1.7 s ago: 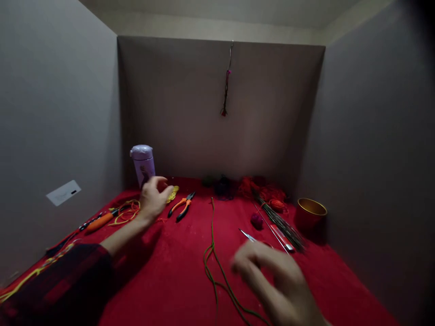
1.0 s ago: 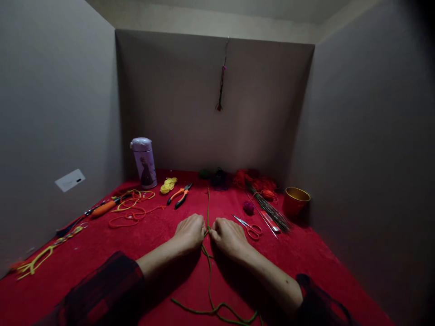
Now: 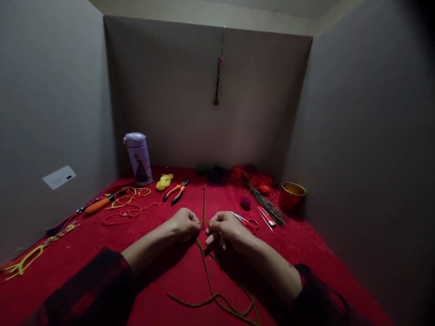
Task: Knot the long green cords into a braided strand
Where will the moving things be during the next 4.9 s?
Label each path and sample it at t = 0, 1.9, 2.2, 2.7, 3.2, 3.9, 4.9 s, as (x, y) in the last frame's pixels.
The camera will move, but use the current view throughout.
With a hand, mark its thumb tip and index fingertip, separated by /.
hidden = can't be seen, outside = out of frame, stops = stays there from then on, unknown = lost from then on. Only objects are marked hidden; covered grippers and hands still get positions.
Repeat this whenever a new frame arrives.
left hand: (203, 228)/(198, 231) (176, 211)/(178, 208) (207, 219)/(208, 225) (209, 218)/(206, 223) (214, 218)/(207, 222) (210, 221)/(206, 228) (207, 221)/(202, 223)

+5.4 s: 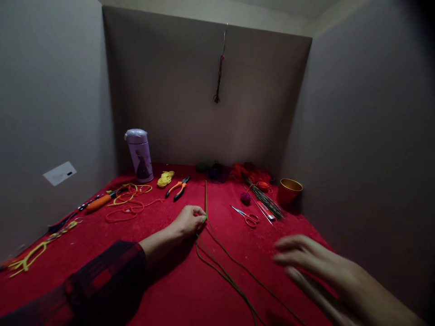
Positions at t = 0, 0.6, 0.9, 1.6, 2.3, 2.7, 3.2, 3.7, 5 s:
right hand: (270, 257)/(265, 255) (205, 213)/(210, 224) (204, 215)/(212, 225) (209, 227)/(213, 231) (213, 224)/(218, 232) (211, 307)/(224, 324) (203, 216)/(210, 229) (210, 223)/(218, 227) outside

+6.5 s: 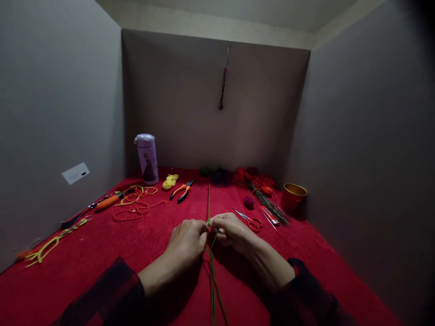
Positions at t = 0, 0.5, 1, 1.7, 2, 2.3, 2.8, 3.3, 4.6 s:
right hand: (211, 226)/(218, 230) (213, 227)/(219, 228) (212, 228)/(216, 232) (219, 259)/(220, 269) outside (211, 211)/(211, 224) (213, 229)/(217, 234) (216, 231)/(223, 235) (214, 321)/outside

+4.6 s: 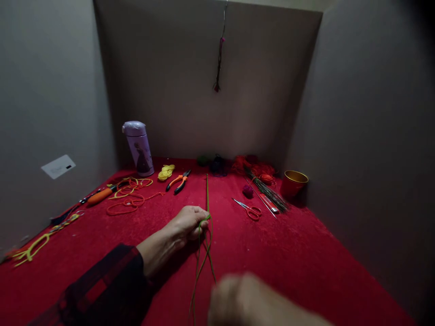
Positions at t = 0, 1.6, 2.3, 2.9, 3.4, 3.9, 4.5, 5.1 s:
left hand: (211, 215)/(205, 218) (208, 237)/(192, 244) (209, 215)/(212, 223) (214, 210)/(209, 221) (214, 208)/(207, 217) (212, 210)/(204, 220) (209, 213)/(203, 223) (198, 257)/(202, 264)
right hand: (211, 320)/outside (210, 223)/(216, 228) (209, 221)/(212, 227) (205, 305)/(208, 315) (205, 204)/(207, 212) unknown

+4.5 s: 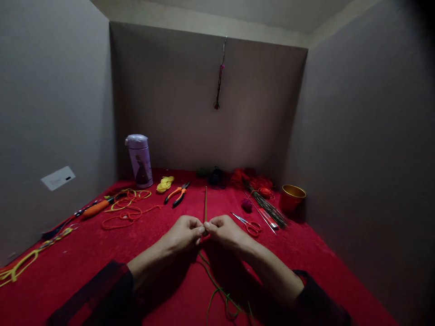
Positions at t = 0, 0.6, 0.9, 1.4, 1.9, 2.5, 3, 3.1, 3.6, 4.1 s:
long green cords: (205, 228) (203, 242) (204, 241) (209, 238) (207, 238) (207, 236) (207, 234) (207, 236) (204, 234) (206, 238)
left hand: (209, 229)/(202, 239) (196, 278)/(200, 286) (196, 245)/(197, 242) unknown
right hand: (204, 224)/(215, 236) (203, 236)/(215, 242) (207, 237)/(215, 242) (213, 238)/(220, 241) (211, 239)/(217, 243) (212, 236)/(215, 245) unknown

